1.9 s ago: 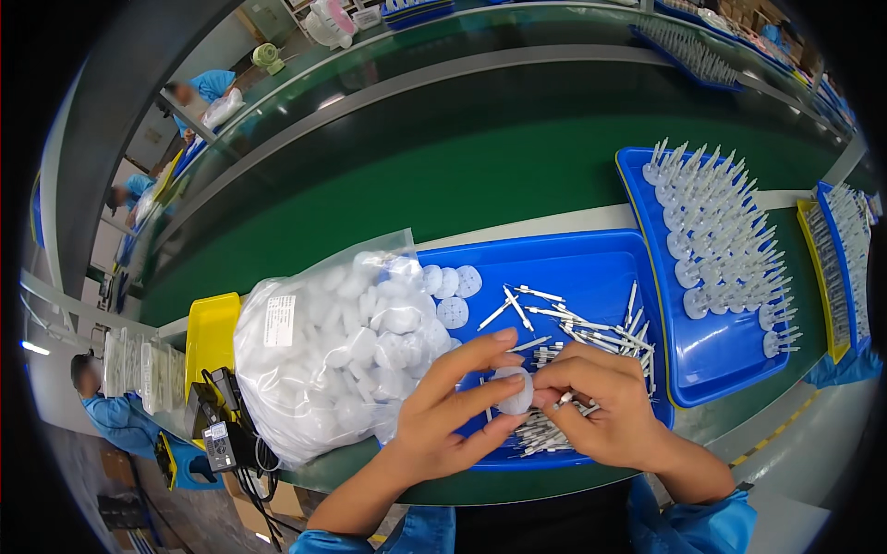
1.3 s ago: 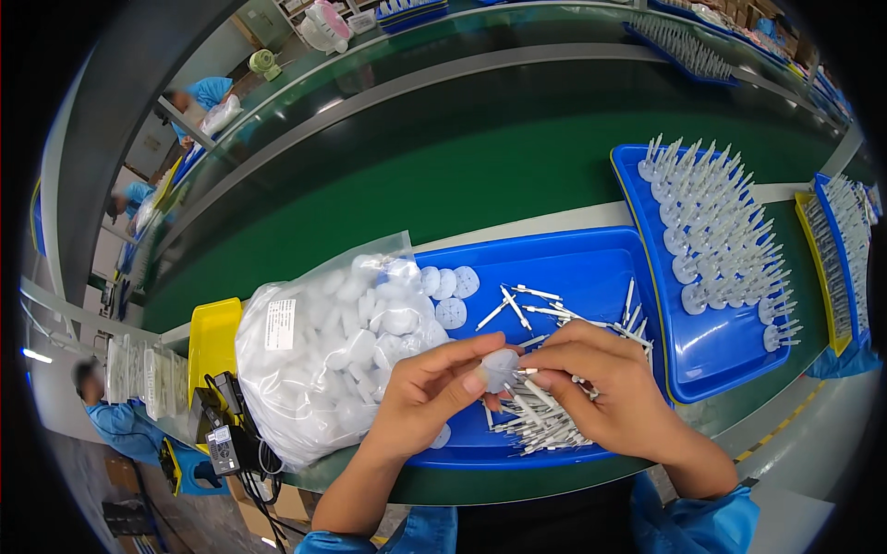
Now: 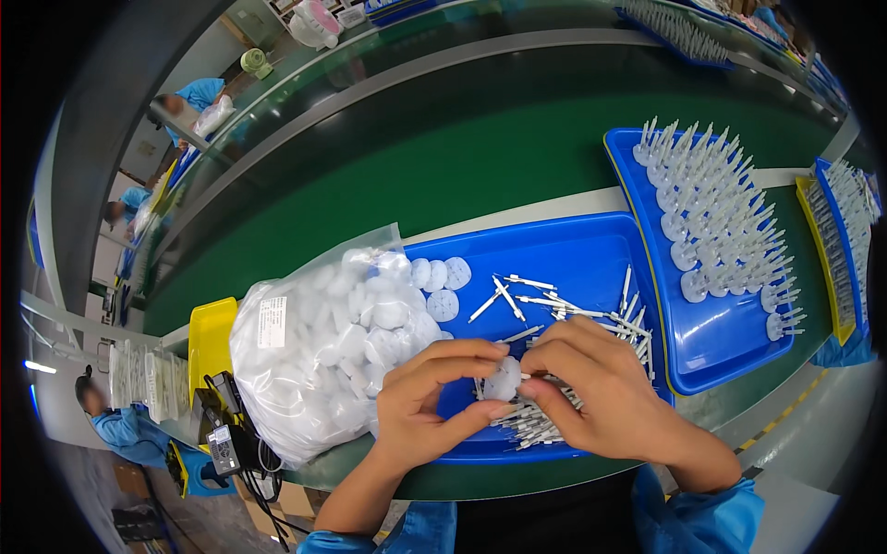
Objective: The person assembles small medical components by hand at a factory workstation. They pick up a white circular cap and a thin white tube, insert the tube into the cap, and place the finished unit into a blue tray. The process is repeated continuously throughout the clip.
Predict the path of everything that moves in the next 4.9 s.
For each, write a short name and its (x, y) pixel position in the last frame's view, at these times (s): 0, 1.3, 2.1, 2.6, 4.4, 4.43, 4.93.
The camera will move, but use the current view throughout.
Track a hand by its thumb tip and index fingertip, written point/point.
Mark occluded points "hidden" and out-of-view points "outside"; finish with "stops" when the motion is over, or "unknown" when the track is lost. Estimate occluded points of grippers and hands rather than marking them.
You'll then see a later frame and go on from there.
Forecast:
white round plastic cap: (502, 379) (488, 366) (498, 379) (506, 382) (501, 383) (501, 383) (502, 361)
thin white tube: hidden (532, 363) (527, 380) (523, 381) hidden hidden hidden
left hand: (504, 407)/(498, 365) (467, 370)/(485, 334) (492, 405)/(496, 378) (496, 411)/(498, 383) (504, 406)/(508, 380) (505, 407)/(506, 376) (490, 375)/(489, 327)
right hand: (530, 384)/(531, 370) (544, 368)/(531, 348) (528, 389)/(538, 379) (532, 389)/(534, 378) (532, 392)/(531, 373) (532, 392)/(530, 374) (542, 393)/(533, 367)

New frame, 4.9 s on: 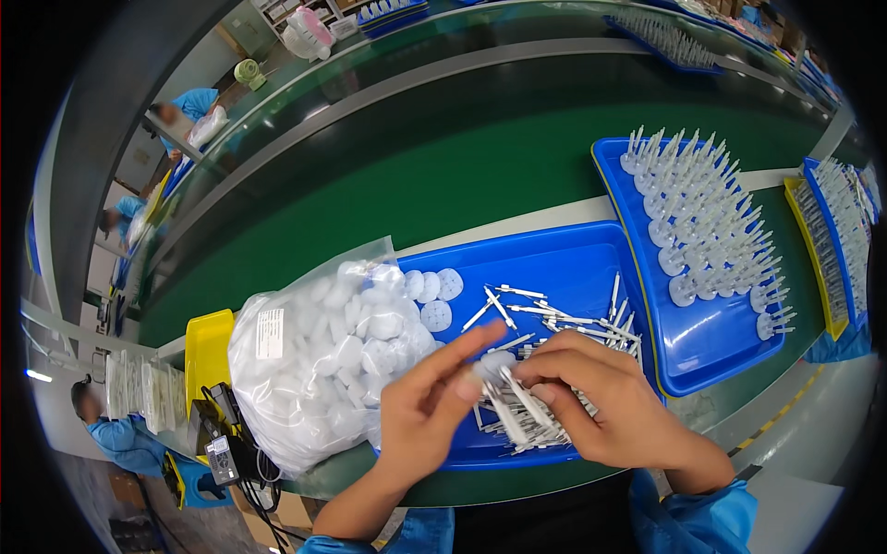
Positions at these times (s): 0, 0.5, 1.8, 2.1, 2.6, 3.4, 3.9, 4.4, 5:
white round plastic cap: (498, 368) (741, 314) (745, 306) stops
white round plastic cap: hidden hidden (468, 361) (480, 352) (468, 359) (478, 373) (481, 377) stops
thin white tube: hidden hidden (550, 319) (511, 353) (505, 361) (501, 372) (505, 374) (506, 376) hidden
left hand: (486, 382)/(484, 336) (431, 371)/(429, 336) (446, 353)/(473, 337) (457, 355)/(474, 341) (462, 376)/(458, 356) (473, 399)/(474, 366) (478, 404)/(479, 375) (482, 408)/(486, 381) (489, 406)/(478, 366)
right hand: (536, 398)/(527, 374) (742, 330)/(744, 325) (541, 344)/(545, 339) (528, 358)/(533, 348) (519, 372)/(511, 355) (507, 387)/(517, 373) (508, 385)/(517, 373) (512, 386)/(514, 377) (513, 383)/(509, 370)

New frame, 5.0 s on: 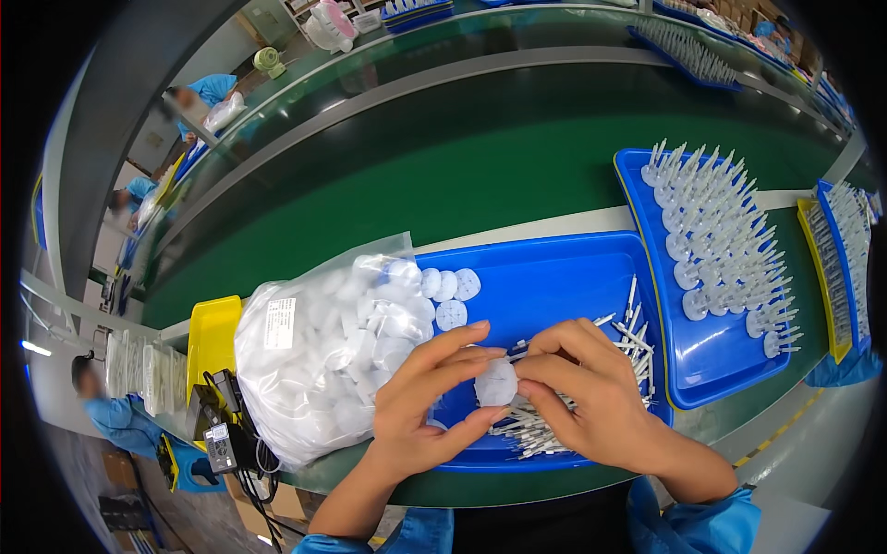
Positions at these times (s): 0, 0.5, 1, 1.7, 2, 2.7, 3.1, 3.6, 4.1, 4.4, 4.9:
white round plastic cap: (496, 384) (496, 385) (490, 376) (480, 368) (485, 374) (495, 382) (504, 383) (497, 376) (495, 375) (472, 357) (482, 366)
thin white tube: hidden hidden (523, 372) (522, 381) (522, 401) hidden hidden hidden hidden hidden hidden
thin white tube: hidden hidden hidden (575, 350) (522, 374) (521, 383) (522, 381) hidden hidden hidden hidden
thin white tube: hidden hidden hidden (585, 305) (585, 305) (585, 305) (585, 305) (585, 305) (585, 305) (564, 325) (524, 363)
left hand: (499, 408)/(492, 367) (495, 410)/(501, 390) (487, 393)/(484, 355) (450, 358)/(479, 343) (458, 374)/(477, 360) (487, 403)/(494, 378) (497, 411)/(501, 385) (505, 407)/(495, 369) (496, 396)/(495, 355) (443, 355)/(470, 318) (464, 376)/(474, 355)
right hand: (524, 387)/(522, 373) (527, 394)/(520, 377) (555, 378)/(547, 357) (591, 362)/(581, 345) (537, 383)/(524, 365) (523, 395)/(535, 381) (528, 393)/(532, 380) (525, 389)/(529, 374) (534, 381)/(531, 367) (593, 317)/(583, 296) (541, 372)/(528, 358)

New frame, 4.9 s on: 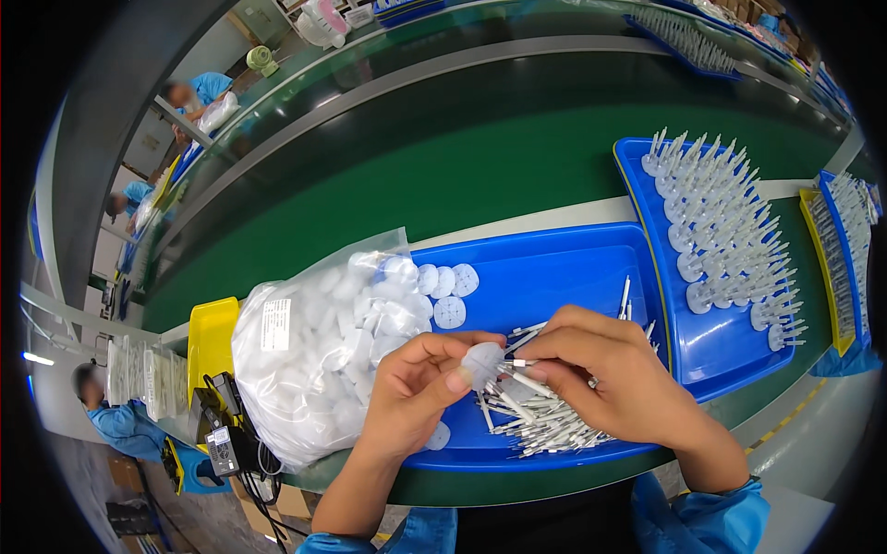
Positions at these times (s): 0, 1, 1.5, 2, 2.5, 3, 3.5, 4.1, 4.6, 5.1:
white round plastic cap: (482, 366) (497, 372) (504, 377) (498, 369) (481, 369) (486, 363) (491, 369) (495, 369) (503, 382) (506, 373)
thin white tube: hidden hidden hidden hidden hidden (575, 323) (534, 369) (532, 379) (528, 380) hidden
left hand: (464, 377)/(473, 354) (490, 396)/(492, 367) (494, 403)/(503, 375) (508, 401)/(501, 360) (473, 378)/(477, 334) (465, 372)/(484, 329) (475, 386)/(482, 366) (488, 392)/(491, 367) (494, 403)/(502, 379) (513, 402)/(504, 359)
right hand: (543, 371)/(530, 357) (528, 384)/(535, 373) (529, 382)/(536, 373) (530, 379)/(533, 366) (593, 359)/(577, 342) (592, 330)/(584, 318) (544, 375)/(541, 366) (540, 389)/(549, 379) (534, 388)/(546, 380) (535, 382)/(539, 368)

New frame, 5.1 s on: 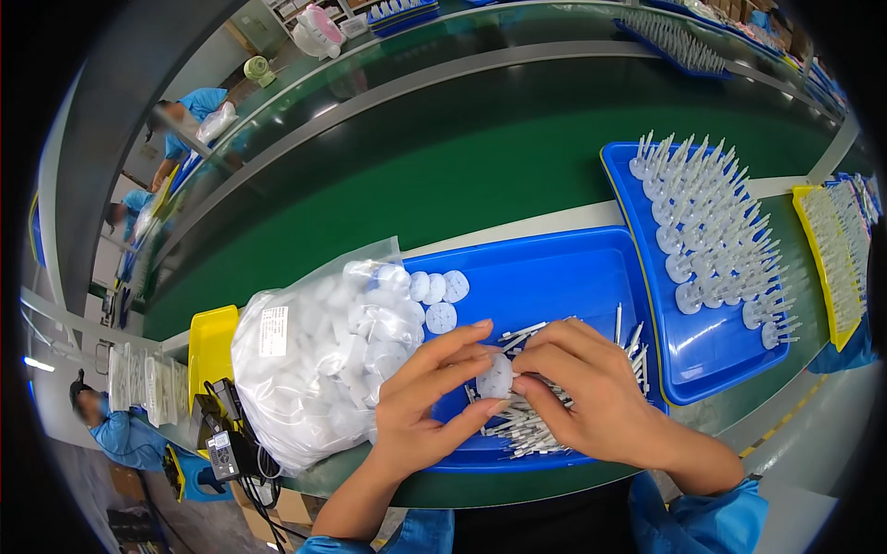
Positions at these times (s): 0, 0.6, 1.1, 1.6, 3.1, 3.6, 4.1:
white round plastic cap: (493, 377) (489, 380) (723, 331) (734, 319) stops
white round plastic cap: hidden hidden (506, 387) (471, 353) (486, 361) (489, 383) (488, 377)
left hand: (500, 404)/(490, 362) (492, 403)/(493, 358) (498, 412)/(506, 380) (443, 351)/(469, 337) (478, 385)/(482, 360) (481, 404)/(490, 380) (495, 404)/(487, 365)
right hand: (521, 385)/(524, 371) (527, 394)/(519, 374) (727, 347)/(734, 342) (569, 350)/(559, 333) (521, 381)/(531, 376) (520, 390)/(524, 384) (519, 385)/(517, 371)

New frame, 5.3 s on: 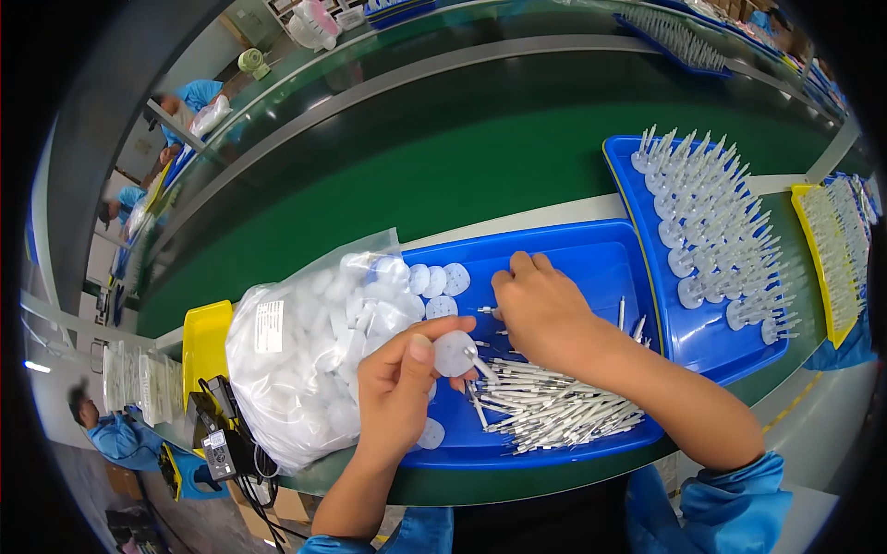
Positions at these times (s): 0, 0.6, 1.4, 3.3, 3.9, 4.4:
white round plastic cap: (453, 353) (470, 360) (489, 376) (461, 361) (477, 373) (476, 365)
thin white tube: (484, 368) (510, 379) hidden hidden hidden hidden
thin white tube: (498, 312) (505, 358) (507, 371) hidden hidden hidden
left hand: (432, 344)/(455, 313) (455, 372)/(464, 347) (478, 402)/(485, 376) (450, 380)/(454, 355) (468, 394)/(477, 372) (482, 393)/(471, 355)
right hand: (507, 302)/(515, 288) (526, 365)/(513, 350) (513, 380)/(517, 370) (518, 364)/(509, 354) (506, 380)/(520, 371) (504, 372)/(511, 360)

